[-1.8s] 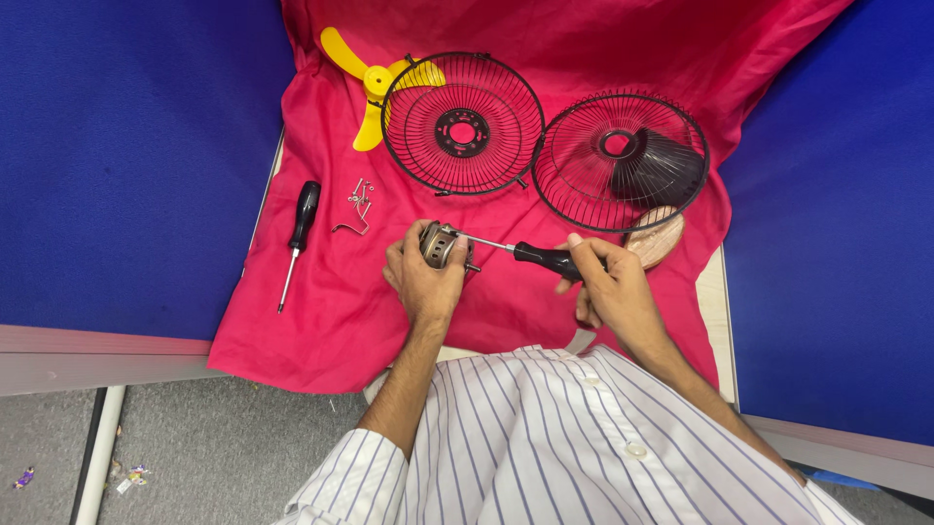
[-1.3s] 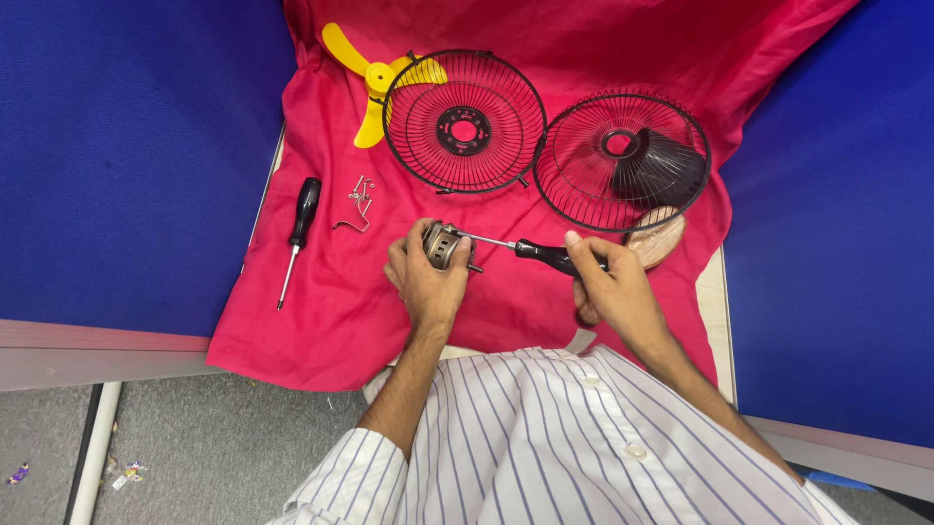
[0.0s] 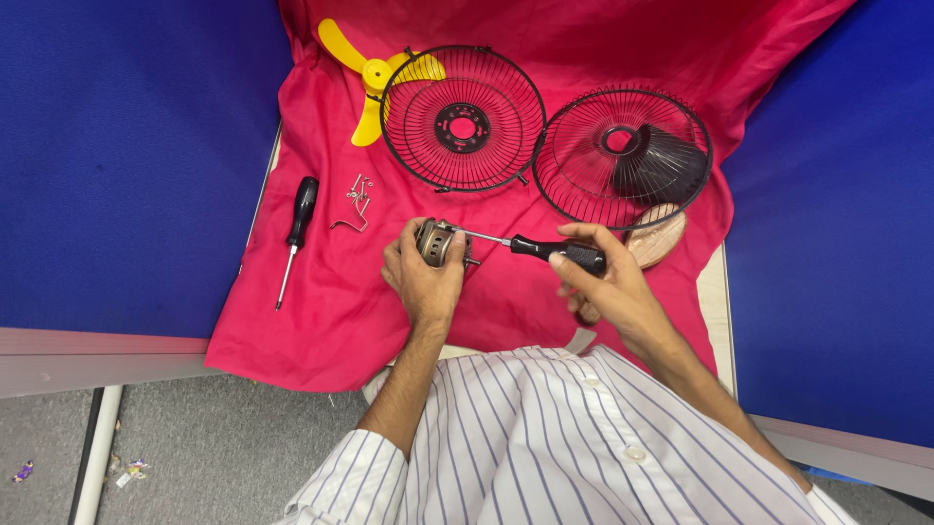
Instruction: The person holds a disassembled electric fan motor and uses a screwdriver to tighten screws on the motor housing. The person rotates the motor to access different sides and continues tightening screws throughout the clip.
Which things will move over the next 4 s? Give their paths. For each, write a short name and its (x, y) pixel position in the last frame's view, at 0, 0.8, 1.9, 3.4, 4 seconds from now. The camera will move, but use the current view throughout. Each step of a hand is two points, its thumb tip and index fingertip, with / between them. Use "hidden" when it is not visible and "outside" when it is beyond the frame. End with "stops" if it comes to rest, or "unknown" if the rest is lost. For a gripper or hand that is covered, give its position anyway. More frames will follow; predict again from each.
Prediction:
metal fan motor: (439, 244) (439, 245) (437, 243) (417, 274) (404, 269)
black-handled screwdriver: (528, 246) (527, 246) (519, 260) hidden (492, 251)
left hand: (463, 240)/(419, 219) (463, 240)/(419, 220) (458, 237)/(416, 219) (376, 260)/(393, 253) (369, 250)/(381, 248)
right hand: (561, 263)/(562, 241) (557, 264)/(555, 238) (540, 269)/(537, 256) (407, 202)/(400, 190) (350, 212)/(338, 206)

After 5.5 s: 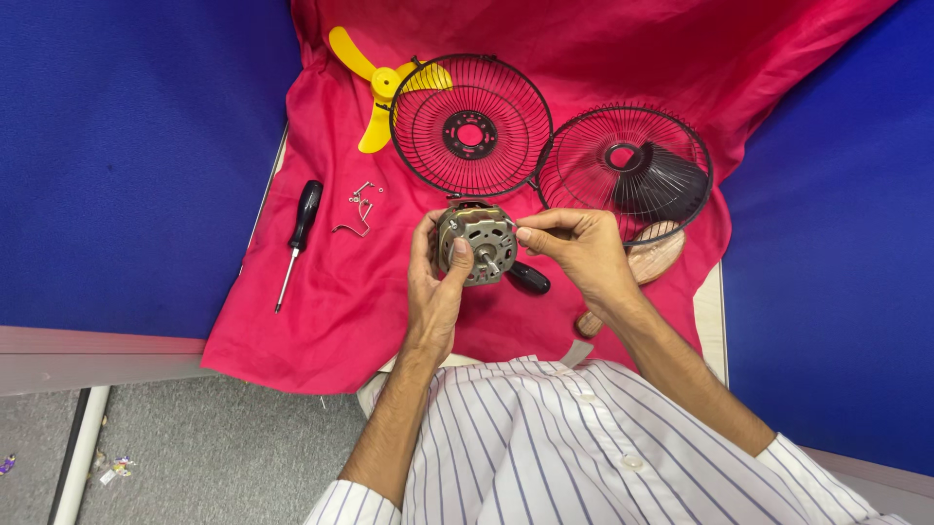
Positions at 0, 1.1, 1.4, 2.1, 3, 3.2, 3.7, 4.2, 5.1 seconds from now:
metal fan motor: (479, 244) (486, 265) (485, 281) (478, 295) (454, 278) (437, 278) (416, 274) (417, 276) (485, 290)
small silver screw: (509, 223) (514, 240) (502, 247) (476, 260) hidden hidden hidden hidden hidden
left hand: (463, 237)/(451, 213) (474, 264)/(461, 229) (491, 282)/(460, 242) (491, 290)/(466, 249) (478, 281)/(440, 248) (459, 277)/(422, 251) (435, 269)/(397, 247) (442, 273)/(408, 246) (506, 307)/(485, 255)
right hand: (522, 234)/(518, 223) (520, 245)/(511, 232) (512, 249)/(503, 238) (485, 259)/(476, 245) (458, 257)/(451, 235) (416, 215)/(412, 205) (340, 217)/(337, 207) (340, 217)/(340, 213) (481, 250)/(479, 255)

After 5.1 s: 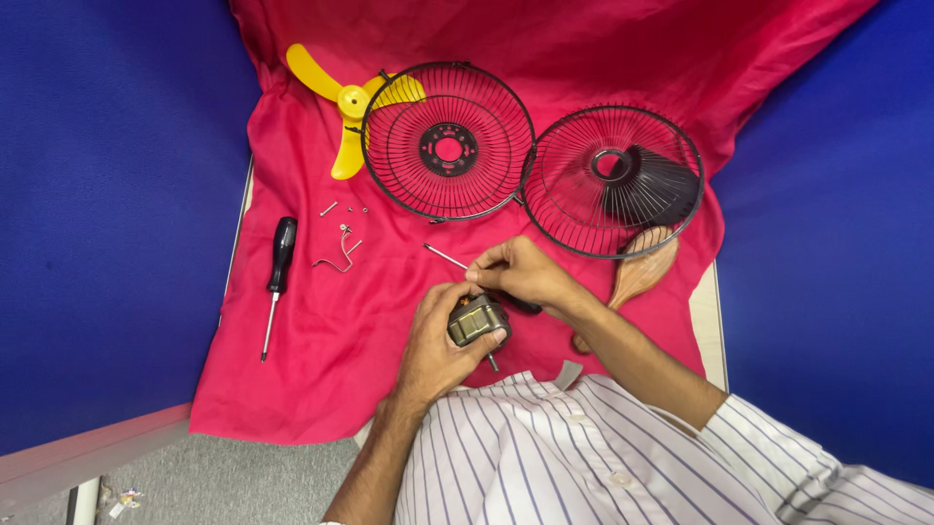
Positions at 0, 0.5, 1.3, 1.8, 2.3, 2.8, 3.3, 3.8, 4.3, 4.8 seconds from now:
metal fan motor: (477, 322) (481, 301) (480, 309) (482, 309) (479, 308) (471, 304) (471, 311) (468, 327) (471, 331) (471, 334)
tiny metal nut: (470, 277) (486, 256) (480, 265) (480, 266) (480, 268) hidden hidden hidden hidden hidden
left hand: (501, 337)/(474, 286) (503, 319)/(484, 266) (506, 327)/(473, 261) (507, 328)/(474, 262) (505, 323)/(471, 266) (497, 309)/(464, 264) (493, 312)/(461, 277) (481, 318)/(448, 285) (494, 336)/(453, 297) (493, 342)/(460, 300)
right hand: (470, 276)/(468, 281) (489, 255)/(485, 257) (486, 266)/(483, 267) (489, 268)/(482, 266) (490, 270)/(481, 271) (490, 290)/(472, 265) (482, 293)/(467, 271) (467, 302)/(457, 290) (473, 309)/(463, 294) (478, 310)/(470, 292)

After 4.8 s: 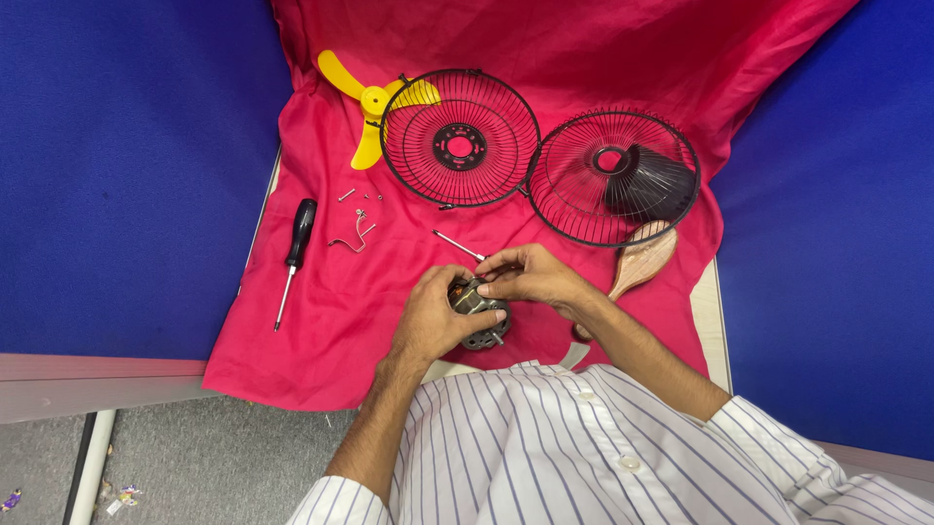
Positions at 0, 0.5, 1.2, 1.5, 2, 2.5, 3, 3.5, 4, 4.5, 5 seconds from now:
tiny metal nut: hidden hidden hidden hidden hidden (477, 280) (482, 283) (490, 288) (498, 294) (496, 297) (494, 288)
left hand: (499, 320)/(468, 279) (500, 315)/(470, 278) (500, 312)/(470, 275) (497, 313)/(468, 273) (499, 322)/(472, 277) (502, 332)/(471, 276) (505, 334)/(473, 278) (509, 339)/(479, 279) (509, 342)/(479, 279) (509, 340)/(487, 289) (510, 336)/(486, 288)
right hand: (485, 291)/(479, 275) (491, 289)/(491, 289) (496, 282)/(494, 282) (501, 277)/(495, 267) (489, 280)/(485, 272) (484, 283)/(476, 277) (491, 288)/(483, 285) (497, 290)/(488, 288) (510, 298)/(498, 297) (510, 306)/(494, 296) (500, 286)/(494, 293)

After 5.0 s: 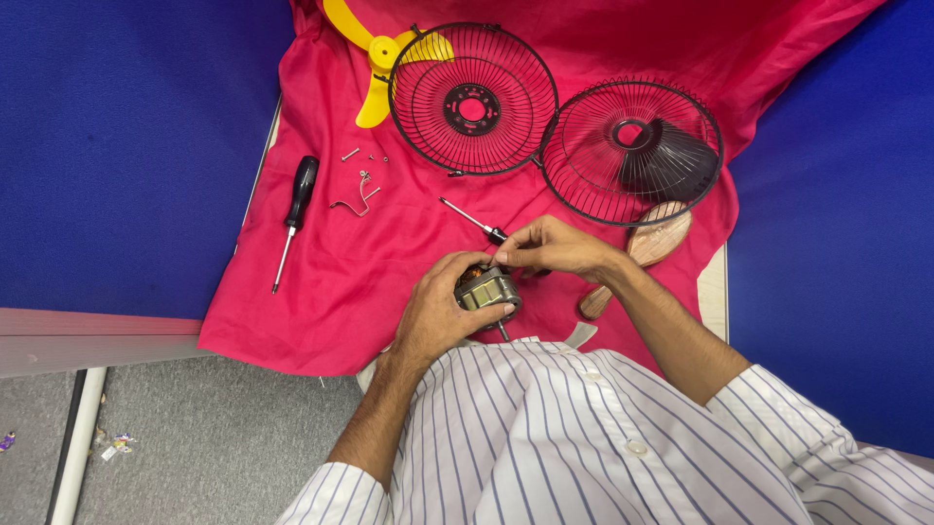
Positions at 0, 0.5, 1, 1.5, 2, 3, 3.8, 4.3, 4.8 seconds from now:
tiny metal nut: (495, 261) (493, 254) (492, 236) (492, 258) (492, 260) hidden hidden hidden hidden
left hand: (509, 310)/(487, 260) (509, 310)/(483, 255) (507, 304)/(479, 249) (508, 310)/(484, 254) (506, 305)/(486, 250) (494, 290)/(464, 250) (496, 294)/(463, 255) (496, 295)/(469, 268) (486, 280)/(455, 262)
right hand: (500, 258)/(494, 266) (495, 248)/(492, 260) (504, 230)/(499, 224) (502, 257)/(490, 242) (507, 265)/(485, 240) (493, 264)/(487, 238) (494, 265)/(485, 246) (495, 266)/(488, 251) (530, 266)/(538, 231)

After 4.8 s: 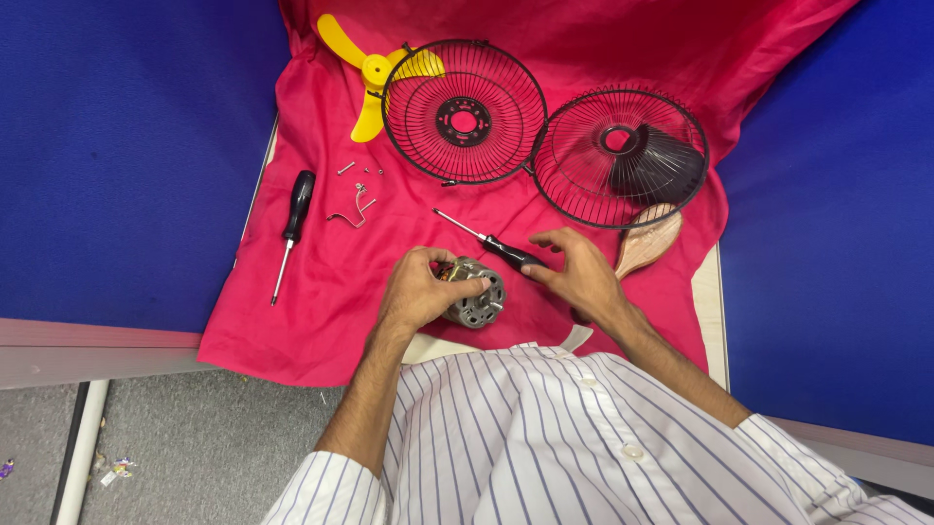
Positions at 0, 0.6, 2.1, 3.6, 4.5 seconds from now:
metal fan motor: (471, 292) (457, 271) (462, 271) stops
black-handled screwdriver: (493, 245) (490, 244) (552, 291) (555, 283) (556, 282)
left hand: (485, 288)/(454, 271) (474, 271)/(435, 245) (484, 273)/(443, 241) stops
right hand: (528, 273)/(536, 239) (514, 286)/(524, 246) (595, 316)/(576, 297) (597, 274)/(578, 281) (605, 275)/(586, 324)

